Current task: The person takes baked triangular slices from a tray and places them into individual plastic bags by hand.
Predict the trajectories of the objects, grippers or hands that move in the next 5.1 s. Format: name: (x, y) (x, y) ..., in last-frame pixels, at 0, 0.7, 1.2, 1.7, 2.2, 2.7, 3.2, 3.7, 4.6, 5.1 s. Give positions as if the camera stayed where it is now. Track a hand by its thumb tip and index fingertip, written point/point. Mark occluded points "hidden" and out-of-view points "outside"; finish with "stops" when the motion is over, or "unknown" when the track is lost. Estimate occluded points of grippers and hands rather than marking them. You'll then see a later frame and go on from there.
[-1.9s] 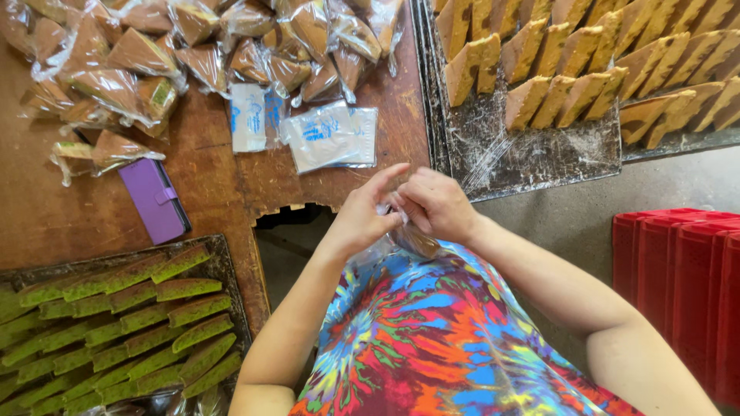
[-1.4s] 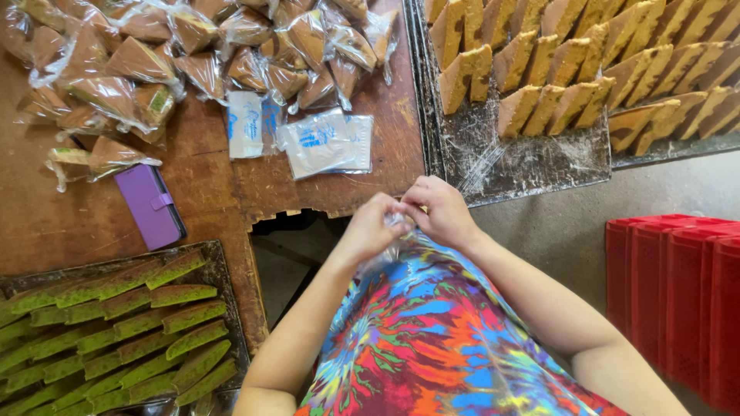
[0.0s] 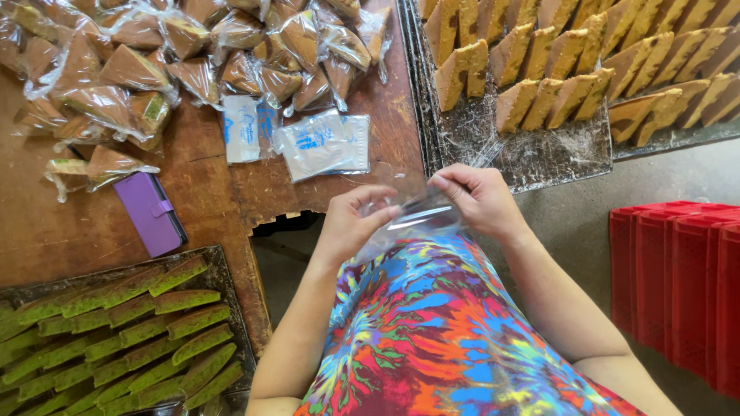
golden triangular cake slice: (515, 105) (515, 105) (515, 105) (511, 101) (412, 187) (400, 193) (424, 218) (422, 224) (420, 226) (431, 228)
clear plastic bag: (410, 217) (404, 214) (402, 189) (393, 201) (399, 214) (399, 195) (418, 206) (421, 211) (412, 228) (418, 224)
left hand: (395, 215)/(393, 198) (414, 212)/(404, 216) (399, 221)/(404, 219) (371, 215)/(378, 188) (394, 189)/(401, 158) (393, 210)/(378, 177) (421, 230)/(412, 167) (406, 226)/(413, 188) (404, 200)/(416, 208) (413, 212)/(411, 160)
right hand: (437, 184)/(435, 182) (426, 207)/(422, 196) (415, 174)/(415, 155) (511, 86)/(524, 79) (421, 209)/(425, 192) (412, 218)/(428, 214) (429, 179)/(443, 176) (432, 188)/(442, 185) (444, 198)/(437, 202) (411, 194)/(415, 190)

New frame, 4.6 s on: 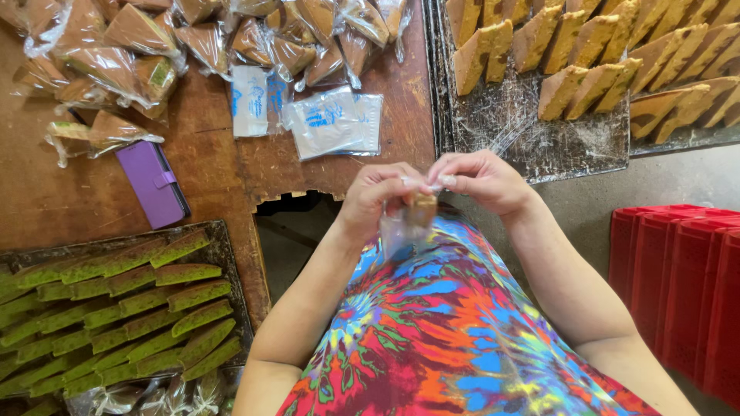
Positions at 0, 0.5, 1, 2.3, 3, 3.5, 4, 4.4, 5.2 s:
golden triangular cake slice: (560, 92) (560, 92) (560, 92) (560, 92) (560, 92) (560, 92) (542, 76) (418, 167) (419, 207)
clear plastic bag: hidden hidden hidden (414, 206) (409, 182) (415, 185) (409, 190) (419, 183) (411, 197)
left hand: (407, 184)/(419, 193) (416, 197)/(418, 143) (420, 213)/(420, 197) (406, 187)/(404, 174) (413, 184)/(385, 192) (390, 194)/(407, 180) (386, 196)/(397, 164) (410, 174)/(418, 143) (396, 196)/(378, 184)
right hand: (449, 184)/(442, 188) (415, 178)/(419, 175) (407, 188)/(417, 186) (438, 177)/(437, 179) (427, 179)/(422, 176) (427, 176)/(421, 149) (544, 85)/(561, 77) (430, 191)/(440, 176) (433, 194)/(437, 191)

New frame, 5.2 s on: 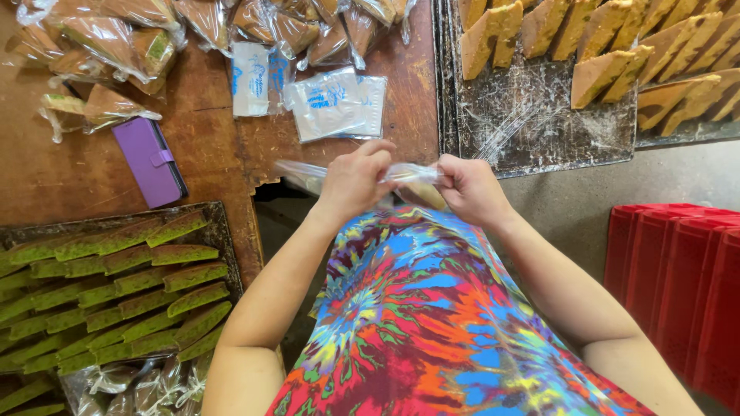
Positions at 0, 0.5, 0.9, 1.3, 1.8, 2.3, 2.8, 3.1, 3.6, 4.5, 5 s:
golden triangular cake slice: (423, 194) (419, 178) (406, 187) (370, 193) (345, 195) (325, 196) outside hidden hidden hidden hidden
clear plastic bag: (414, 185) (418, 173) (405, 187) (374, 200) (340, 175) (340, 200) (368, 20) hidden hidden hidden hidden
triangular cake slice in clear bag: (328, 45) (328, 45) (328, 45) (328, 45) (328, 45) (328, 45) (328, 45) (334, 20) hidden hidden hidden
triangular cake slice in clear bag: (361, 32) (361, 32) (361, 32) (361, 32) (361, 32) (361, 32) (361, 32) (368, 7) hidden hidden hidden
triangular cake slice in clear bag: (295, 35) (295, 35) (295, 35) (295, 35) (295, 35) (295, 35) (295, 35) (301, 2) hidden hidden hidden
left hand: (399, 183)/(380, 170) (391, 180)/(389, 171) (402, 183)/(396, 185) (370, 171)/(370, 178) (337, 166)/(342, 148) (345, 182)/(333, 179) (305, 59)/(269, 9) outside outside outside (344, 63)/(346, 22)
right hand: (436, 182)/(441, 179) (426, 153)/(424, 141) (434, 179)/(424, 179) (410, 191)/(405, 188) (344, 156)/(346, 163) (340, 170)/(338, 167) (356, 48)/(354, 25) outside outside outside (357, 77)/(359, 86)

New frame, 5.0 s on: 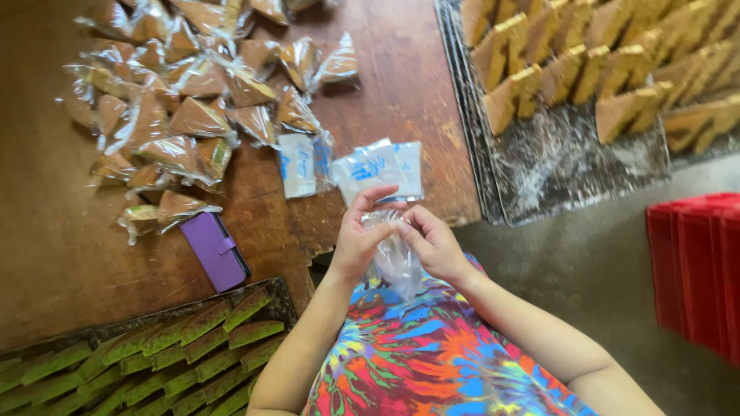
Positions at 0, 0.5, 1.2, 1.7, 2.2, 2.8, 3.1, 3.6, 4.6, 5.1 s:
golden triangular cake slice: (621, 114) (621, 114) (621, 114) (621, 114) (621, 114) (646, 141) (626, 131) (566, 209) (595, 255) (569, 200)
clear plastic bag: (397, 257) (443, 284) (586, 258) (584, 261) (575, 214) (588, 216) (598, 214) (589, 235) (602, 243) (585, 212)
left hand: (393, 228)/(389, 193) (444, 235)/(439, 247) (558, 249)/(553, 238) (570, 231)/(558, 238) (569, 242)/(577, 239) (556, 231)/(562, 197) (570, 224)/(580, 194) (566, 219)/(568, 192) (571, 254)/(579, 224) (574, 234)/(561, 237)
right hand: (401, 227)/(403, 231) (448, 249)/(455, 264) (592, 221)/(579, 213) (580, 224)/(573, 213) (570, 214)/(565, 188) (662, 135)/(679, 122) (670, 132)/(670, 125) (595, 226)/(602, 207) (596, 218)/(604, 212) (599, 230)/(587, 231)

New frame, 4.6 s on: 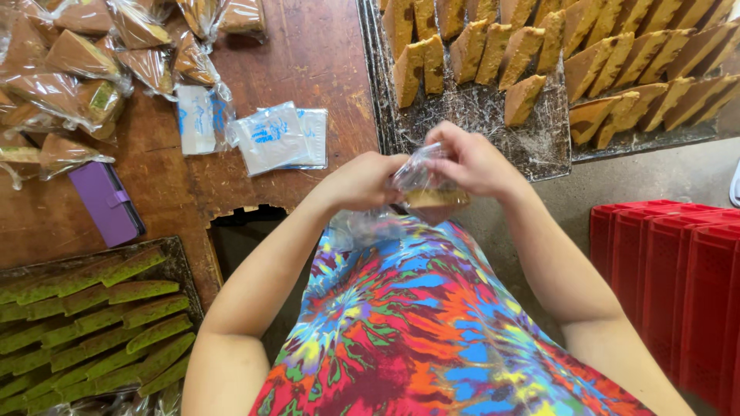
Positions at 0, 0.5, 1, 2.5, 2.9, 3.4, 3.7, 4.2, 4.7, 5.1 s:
golden triangular cake slice: (436, 203) (416, 145) (412, 181) (279, 12) hidden hidden hidden hidden hidden hidden
golden triangular cake slice: (523, 101) (523, 101) (523, 101) (523, 101) (523, 101) (523, 101) (523, 101) (523, 101) (534, 108) (493, 155)
clear plastic bag: (425, 185) (416, 154) (402, 199) (279, 12) hidden hidden hidden hidden hidden hidden
clear plastic bag: hidden hidden hidden (310, 207) (365, 186) (424, 198) (430, 174) (440, 168) (459, 164) (458, 203)
left hand: (404, 198)/(414, 167) (409, 178)/(403, 183) (402, 175)/(402, 174) (295, 150)/(294, 148) (352, 185)/(345, 162) (423, 177)/(414, 179) (420, 160)/(406, 172) (418, 186)/(427, 155) (443, 166)/(451, 138) (454, 176)/(476, 139)
right hand: (428, 161)/(437, 156) (437, 177)/(431, 179) (424, 193)/(423, 188) (308, 206)/(308, 179) (389, 174)/(384, 172) (433, 172)/(434, 159) (452, 170)/(447, 157) (499, 112)/(522, 77) (499, 149)/(523, 130) (463, 181)/(471, 154)

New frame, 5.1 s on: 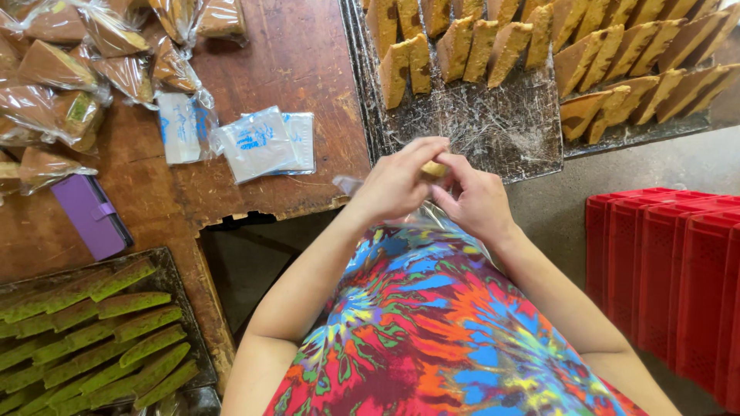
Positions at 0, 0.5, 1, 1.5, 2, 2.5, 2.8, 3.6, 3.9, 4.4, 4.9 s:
golden triangular cake slice: (434, 170) (414, 197) (458, 177) (415, 211) (403, 218) (392, 225) (356, 186) hidden hidden hidden hidden
clear plastic bag: (428, 208) (415, 190) (452, 181) (409, 214) (395, 219) (382, 224) (347, 183) hidden hidden hidden hidden
clear plastic bag: hidden hidden hidden hidden hidden hidden hidden (416, 194) (407, 171) (381, 176) (371, 199)
left hand: (424, 181)/(443, 144) (396, 199)/(389, 182) (409, 190)/(415, 193) (405, 183)/(409, 193) (389, 193)/(387, 152) (378, 211)/(371, 207) (333, 212)/(329, 211) (392, 206)/(392, 195) (402, 181)/(396, 190) (368, 198)/(373, 195) (345, 208)/(351, 178)
right hand: (433, 186)/(440, 159) (428, 184)/(451, 189) (453, 181)/(439, 162) (439, 195)/(434, 196) (387, 175)/(388, 178) (372, 197)/(373, 201) (347, 155)/(347, 154) (417, 172)/(415, 168) (422, 181)/(424, 162) (402, 172)/(397, 159) (388, 75)/(401, 56)

